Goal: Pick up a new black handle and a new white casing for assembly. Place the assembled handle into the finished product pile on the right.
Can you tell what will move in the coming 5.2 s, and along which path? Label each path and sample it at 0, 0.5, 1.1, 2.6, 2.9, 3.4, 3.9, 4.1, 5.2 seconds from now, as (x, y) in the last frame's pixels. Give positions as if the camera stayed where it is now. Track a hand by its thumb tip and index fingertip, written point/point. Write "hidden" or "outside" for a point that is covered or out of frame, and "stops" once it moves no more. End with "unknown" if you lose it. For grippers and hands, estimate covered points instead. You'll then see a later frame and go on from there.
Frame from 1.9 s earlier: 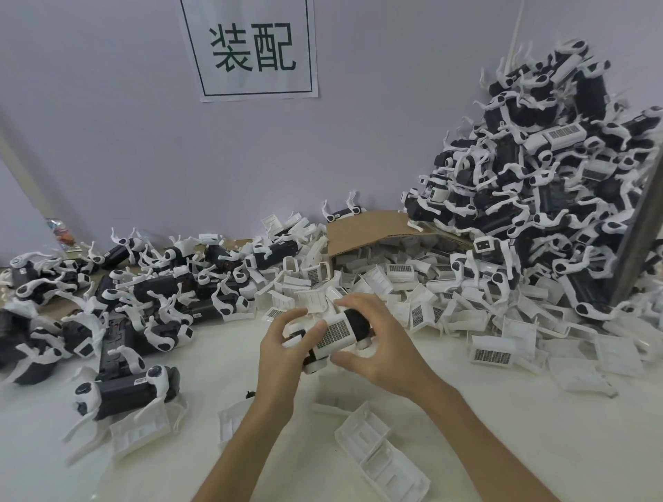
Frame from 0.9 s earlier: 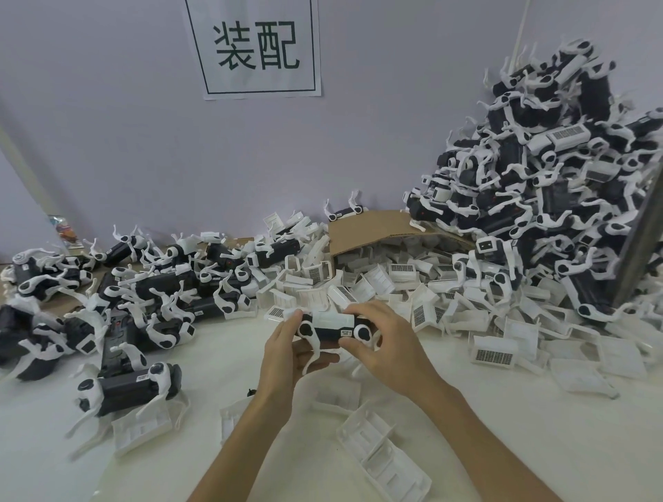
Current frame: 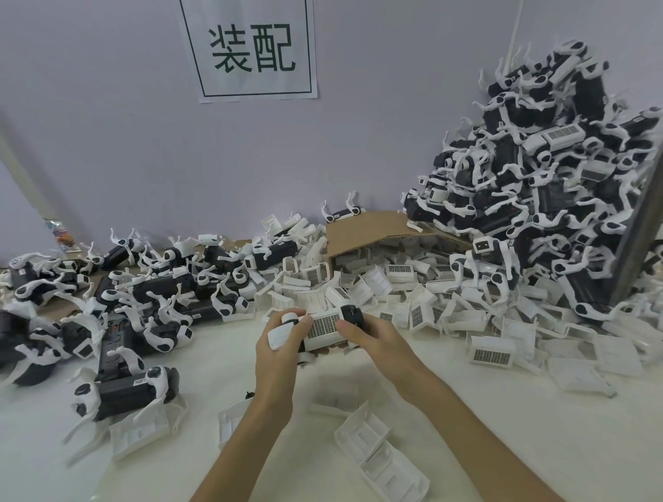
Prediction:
black and white robot dog toy with casing: (319, 330) (323, 326) (337, 328) (332, 319) (326, 324) (326, 329) (331, 337) (357, 270) hidden
white casing with black grid: (335, 396) (335, 396) (335, 396) (335, 396) (335, 396) (335, 396) (335, 396) (335, 396) (344, 373)
left hand: (309, 320)/(308, 316) (321, 318)/(311, 307) (340, 341)/(323, 312) (318, 313)/(335, 321) (309, 310)/(322, 322) (281, 309)/(293, 303) (266, 314)/(277, 314) (245, 315)/(259, 317) (207, 317)/(245, 318)
right hand: (333, 319)/(331, 327) (339, 321)/(335, 322) (355, 303)/(347, 318) (351, 310)/(350, 302) (348, 332)/(343, 314) (348, 317)/(337, 323) (346, 319)/(334, 334) (368, 259)/(363, 267) (347, 368)/(325, 356)

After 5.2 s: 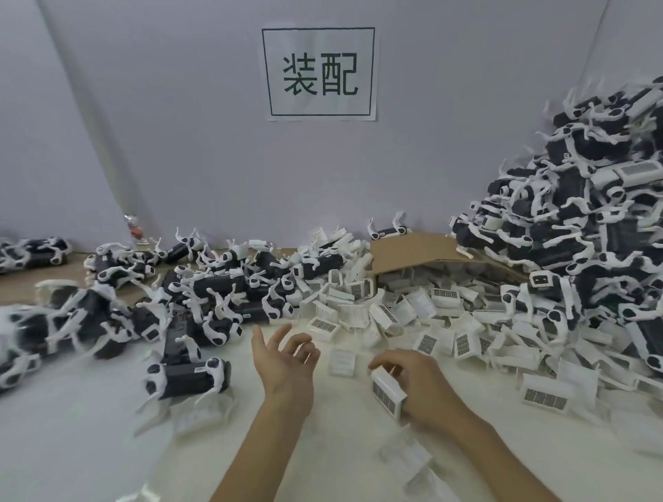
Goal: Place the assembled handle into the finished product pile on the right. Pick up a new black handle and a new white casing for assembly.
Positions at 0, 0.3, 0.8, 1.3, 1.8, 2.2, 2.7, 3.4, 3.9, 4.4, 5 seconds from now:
black robot dog body with white legs: (187, 379) (187, 379) (187, 379) (187, 379) (194, 367) (305, 349) (312, 349) (350, 361) (347, 352) (363, 335) (370, 334)
white casing with black grid: (388, 391) (386, 392) (383, 397) (382, 396) (384, 399) (381, 398) (385, 401) (383, 358) (385, 366) (393, 339) (391, 339)
left hand: (261, 319)/(293, 324) (213, 320)/(252, 333) (223, 342)/(256, 343) (265, 319)/(275, 321) (256, 325)/(261, 331) (349, 345)/(352, 350) (288, 346)/(308, 342) (336, 330)/(336, 350) (319, 372)/(341, 352) (349, 366)/(362, 312) (348, 366)/(370, 309)
right hand: (388, 387)/(367, 372) (385, 391)/(370, 378) (379, 381)/(369, 376) (379, 379)/(369, 373) (379, 380)/(369, 375) (379, 377)/(368, 372) (382, 378)/(369, 372) (394, 359)/(381, 335) (383, 365)/(382, 340) (397, 337)/(389, 322) (393, 337)/(381, 320)

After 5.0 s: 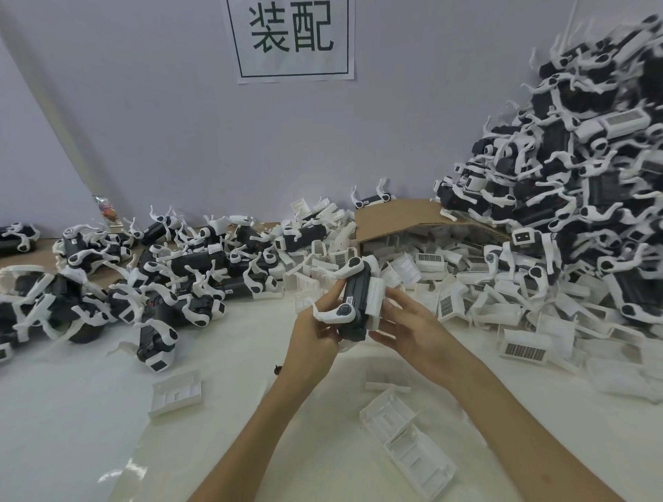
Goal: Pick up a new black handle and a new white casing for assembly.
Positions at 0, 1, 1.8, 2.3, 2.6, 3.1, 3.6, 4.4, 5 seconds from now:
black robot dog body with white legs: (354, 300) (357, 315) (359, 308) (396, 286) (376, 297) (379, 313) (379, 315) (369, 312) (360, 319)
white casing with black grid: (375, 303) (372, 309) (368, 299) (404, 278) (377, 298) (379, 319) (379, 321) (369, 315) (360, 319)
left hand: (333, 333)/(352, 274) (350, 341)/(367, 300) (353, 333)/(363, 284) (349, 323)/(353, 305) (362, 306)/(365, 301) (369, 320)/(370, 330) (373, 325)/(379, 323) (360, 312)/(371, 324) (347, 301)/(355, 329)
right hand: (377, 302)/(366, 287) (368, 305)/(354, 295) (376, 295)/(344, 299) (409, 278)/(385, 271) (380, 296)/(368, 288) (366, 303)/(365, 303) (371, 302)/(361, 304) (364, 310)/(356, 303) (348, 333)/(350, 307)

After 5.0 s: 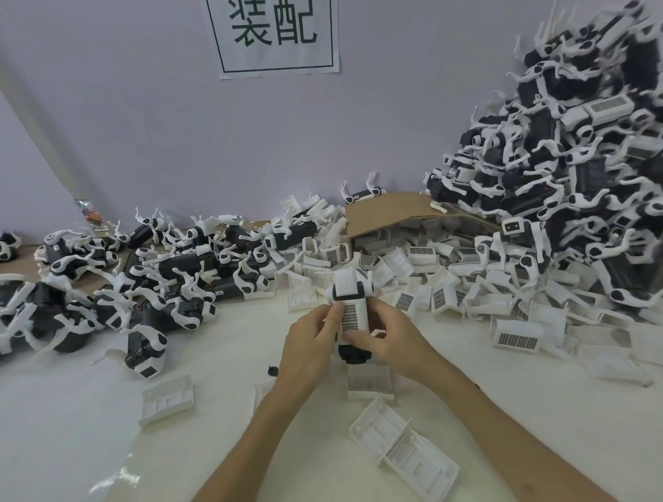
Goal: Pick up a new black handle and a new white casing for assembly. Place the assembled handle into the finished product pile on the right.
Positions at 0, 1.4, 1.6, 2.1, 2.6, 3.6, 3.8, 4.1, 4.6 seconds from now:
black robot dog body with white legs: (352, 316) (367, 322) (368, 314) (511, 20) hidden hidden hidden hidden hidden
white casing with black grid: (352, 316) (365, 324) (368, 311) (518, 1) hidden hidden hidden hidden hidden
black robot dog body with white legs: (145, 349) (145, 349) (145, 349) (145, 349) (145, 349) (145, 349) (145, 349) (145, 325) (233, 259)
white casing with black grid: (371, 381) (371, 381) (371, 381) (371, 381) (371, 381) (349, 333) (346, 335) (343, 333) (356, 313)
left hand: (339, 297)/(348, 326) (350, 301)/(367, 326) (322, 290)/(340, 286) (283, 284)/(306, 281) (298, 288)/(313, 283) (136, 318)/(193, 304) (108, 336)/(171, 311) (168, 315)/(174, 311) (252, 287)/(250, 279)
right hand: (341, 330)/(343, 304) (375, 297)/(366, 286) (381, 292)/(375, 288) (494, 67)/(527, 50) (363, 308)/(358, 295) (376, 332)/(363, 329) (373, 331)/(361, 329) (374, 324)/(359, 318) (381, 328)/(371, 301)

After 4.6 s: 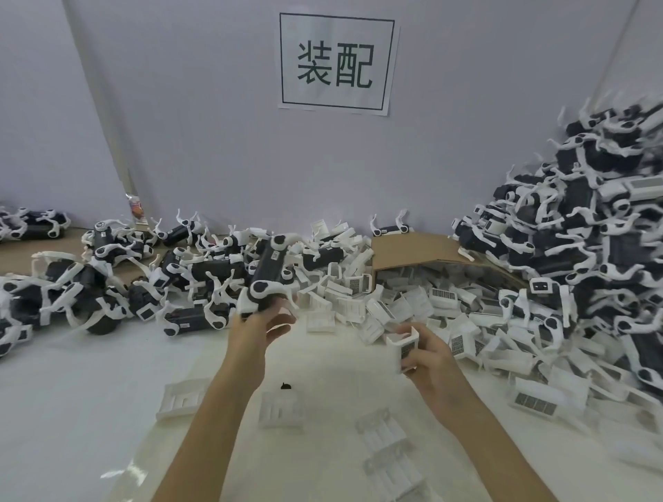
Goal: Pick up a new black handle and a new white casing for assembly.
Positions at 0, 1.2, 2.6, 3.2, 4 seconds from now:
black robot dog body with white legs: (268, 273) (362, 353) (370, 352) (369, 344) (368, 344)
white casing with black grid: (402, 348) (392, 347) (385, 344) (377, 336) (377, 334)
left hand: (281, 303)/(281, 295) (332, 368)/(342, 357) (345, 371)/(371, 343) (345, 363)/(358, 336) (346, 366)/(357, 337)
right hand: (399, 365)/(392, 336) (391, 334)/(384, 330) (380, 341)/(377, 336) (369, 366)/(378, 333) (371, 365)/(379, 327)

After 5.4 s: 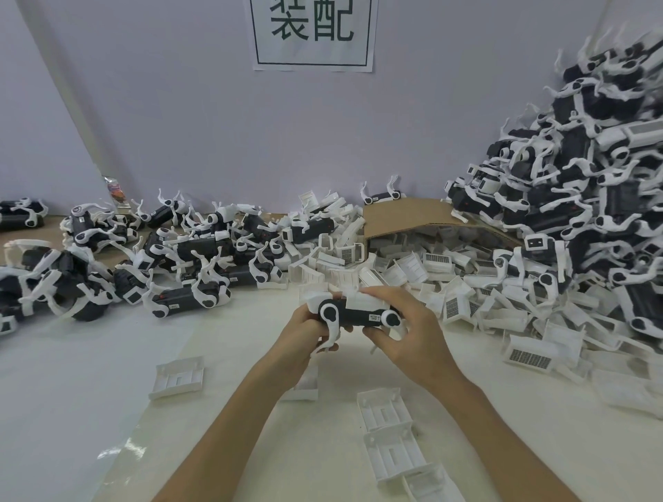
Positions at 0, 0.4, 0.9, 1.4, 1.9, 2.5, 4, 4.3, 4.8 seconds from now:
black robot dog body with white legs: (355, 313) (360, 319) (363, 320) (361, 320) (360, 309) (357, 310) (359, 308) (368, 319) (370, 322)
white casing with black grid: (366, 301) (375, 306) (372, 312) (368, 312) (367, 299) (365, 302) (362, 316) (367, 329) (370, 324)
left hand: (333, 338)/(350, 304) (337, 341)/(359, 310) (335, 343)/(357, 317) (333, 344)/(352, 312) (336, 335)/(349, 306) (342, 335)/(348, 307) (363, 303)/(372, 298) (376, 316)/(380, 308) (375, 337)/(374, 315)
right hand: (364, 330)/(362, 290) (368, 310)/(360, 291) (363, 327)/(363, 305) (353, 336)/(356, 299) (356, 327)/(367, 293) (358, 326)/(365, 298) (360, 315)/(358, 302) (374, 304)/(365, 318) (367, 313)/(361, 308)

